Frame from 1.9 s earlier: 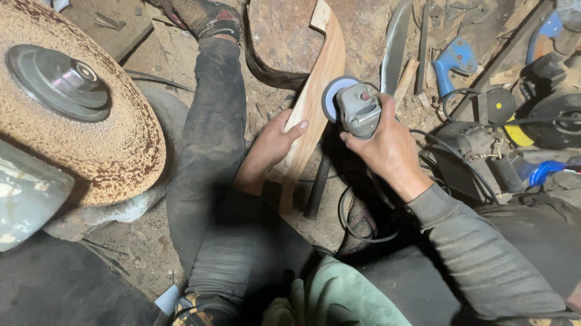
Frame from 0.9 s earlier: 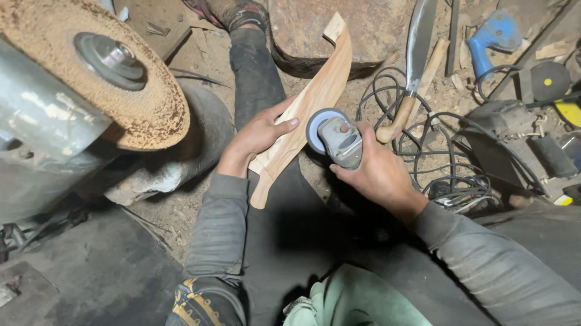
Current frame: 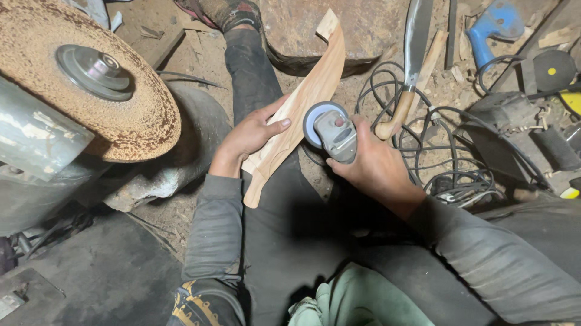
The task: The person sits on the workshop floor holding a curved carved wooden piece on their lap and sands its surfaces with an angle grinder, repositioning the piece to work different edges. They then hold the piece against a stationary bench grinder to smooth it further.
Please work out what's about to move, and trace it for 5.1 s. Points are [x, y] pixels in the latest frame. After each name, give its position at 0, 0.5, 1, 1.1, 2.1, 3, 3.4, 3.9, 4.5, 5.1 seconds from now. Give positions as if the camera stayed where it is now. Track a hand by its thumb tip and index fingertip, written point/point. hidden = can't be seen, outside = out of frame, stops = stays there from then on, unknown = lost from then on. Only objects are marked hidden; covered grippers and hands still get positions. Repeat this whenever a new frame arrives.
curved carved wooden piece: [299, 109] [297, 107] [289, 123] stops
angle grinder with sanding disc: [334, 134] [360, 77] [336, 121] [336, 120] [331, 115] [328, 139] [347, 103] [332, 135] [358, 56] [357, 60]
left hand: [291, 123]/[293, 96] [287, 121]/[288, 93] [278, 136]/[282, 108] stops
right hand: [331, 164]/[355, 117] [351, 107]/[383, 63] [332, 151]/[357, 102] [332, 149]/[356, 100] [328, 145]/[352, 96] [327, 167]/[344, 120] [340, 134]/[369, 85] [331, 165]/[351, 119] [346, 88]/[378, 36] [346, 91]/[379, 38]

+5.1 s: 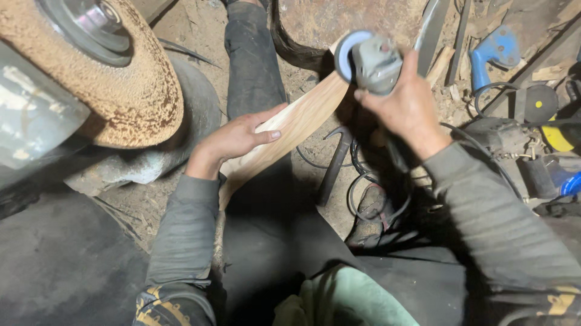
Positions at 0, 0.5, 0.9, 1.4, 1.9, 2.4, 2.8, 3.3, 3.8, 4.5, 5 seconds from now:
curved carved wooden piece: [294, 122] [292, 124] [295, 122] [293, 124] [293, 121] [338, 83] [374, 5] [378, 1] [373, 31] [373, 43] [374, 47]
angle grinder with sanding disc: [374, 65] [351, 100] [385, 33] [340, 138] [387, 24] [562, 122] outside [552, 161] [462, 124] [413, 100] [412, 95]
left hand: [279, 136]/[284, 104] [279, 137]/[285, 104] [279, 134]/[285, 103] [280, 136]/[285, 106] [279, 134]/[284, 104] [328, 79]/[331, 68] outside/[367, 3] [289, 37]/[287, 51] [344, 114]/[345, 115] [357, 128]/[358, 128] [358, 128]/[358, 130]
right hand: [357, 96]/[401, 47] [340, 132]/[372, 83] [365, 59]/[411, 9] [337, 168]/[362, 118] [366, 53]/[414, 3] [556, 116]/outside outside [543, 161]/outside [433, 148]/[489, 114] [390, 124]/[441, 89] [390, 121]/[441, 83]

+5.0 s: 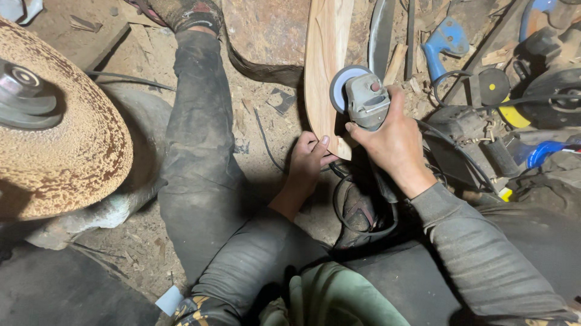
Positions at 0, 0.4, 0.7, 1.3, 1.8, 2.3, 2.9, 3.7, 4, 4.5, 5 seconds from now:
angle grinder with sanding disc: [366, 101] [367, 99] [366, 99] [365, 97] [365, 90] [377, 92] [347, 112] [341, 122] stops
left hand: [325, 137]/[326, 138] [325, 138]/[325, 139] [325, 138]/[325, 140] [327, 138]/[326, 140] [326, 139]/[326, 140] [301, 129]/[306, 119] [302, 129]/[309, 118] [297, 126]/[304, 116] [295, 125]/[301, 114] [293, 122]/[300, 112] [289, 120]/[296, 110]
right hand: [350, 128]/[390, 87] [350, 126]/[392, 84] [349, 125]/[391, 84] [349, 123]/[391, 81] [349, 118]/[391, 77] [356, 116]/[399, 78] [338, 135]/[374, 93] [331, 150]/[365, 105] [333, 150]/[365, 105] [334, 152]/[366, 108] [331, 154]/[362, 109]

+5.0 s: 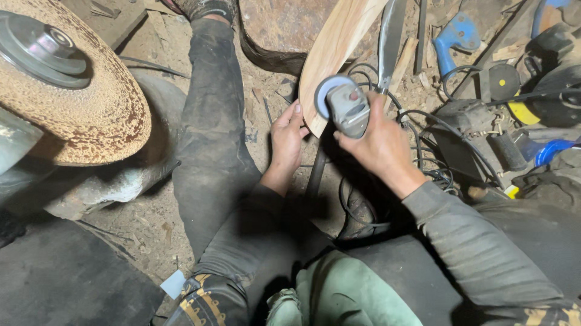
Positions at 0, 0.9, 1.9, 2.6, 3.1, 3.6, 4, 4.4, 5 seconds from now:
curved carved wooden piece: [338, 40] [342, 34] [345, 33] [343, 39] [342, 35] [342, 36] [343, 39] [342, 35] [349, 27]
angle grinder with sanding disc: [347, 110] [359, 82] [364, 83] [380, 81] [355, 106] [352, 114] [358, 108] [366, 93] [396, 77]
left hand: [297, 106]/[305, 97] [316, 115]/[317, 102] [324, 120]/[325, 110] [324, 122]/[325, 111] [314, 117]/[319, 106] [311, 115]/[315, 104] [312, 115]/[316, 104] [311, 114]/[316, 103] [317, 101]/[318, 92]
right hand: [338, 138]/[370, 94] [346, 111]/[385, 68] [349, 108]/[389, 70] [358, 106]/[400, 69] [344, 133]/[381, 89] [344, 141]/[376, 101] [345, 139]/[381, 95] [349, 122]/[388, 79] [374, 101]/[422, 65]

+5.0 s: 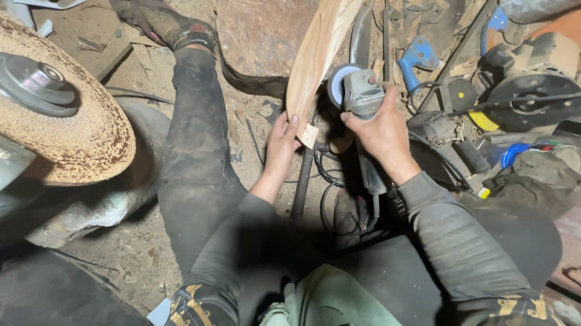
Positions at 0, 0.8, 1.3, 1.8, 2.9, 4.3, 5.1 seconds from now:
curved carved wooden piece: [318, 53] [314, 67] [316, 64] [312, 74] stops
angle grinder with sanding disc: [361, 94] [341, 113] [329, 122] [355, 107] [342, 116] [346, 103] [355, 100]
left hand: [295, 119]/[296, 111] [293, 132]/[303, 128] [292, 132]/[304, 127] [290, 136]/[300, 134] [301, 139]/[306, 137] [303, 141]/[307, 137] [304, 144]/[308, 139]
right hand: [345, 116]/[383, 83] [327, 138]/[358, 101] [321, 147]/[351, 108] [341, 130]/[378, 96] [329, 142]/[363, 105] [333, 127]/[369, 92] [339, 121]/[376, 89]

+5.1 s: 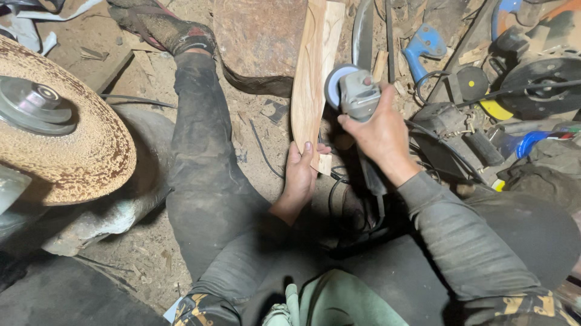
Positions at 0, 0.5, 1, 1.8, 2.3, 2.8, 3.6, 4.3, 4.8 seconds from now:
angle grinder with sanding disc: [358, 96] [351, 92] [365, 78] [356, 95] [352, 88] [362, 82] [359, 82] [336, 129] [356, 85]
left hand: [307, 143]/[311, 137] [307, 144]/[311, 137] [307, 145]/[312, 139] [308, 144]/[313, 139] [305, 144]/[311, 141] [305, 145]/[310, 142] [299, 142]/[306, 138] [292, 140]/[299, 137] [281, 136]/[290, 133]
right hand: [342, 119]/[379, 84] [336, 117]/[373, 81] [344, 97]/[386, 66] [340, 118]/[378, 83] [337, 113]/[375, 79] [344, 103]/[382, 71] [341, 105]/[379, 71] [329, 155]/[358, 115] [340, 110]/[375, 74]

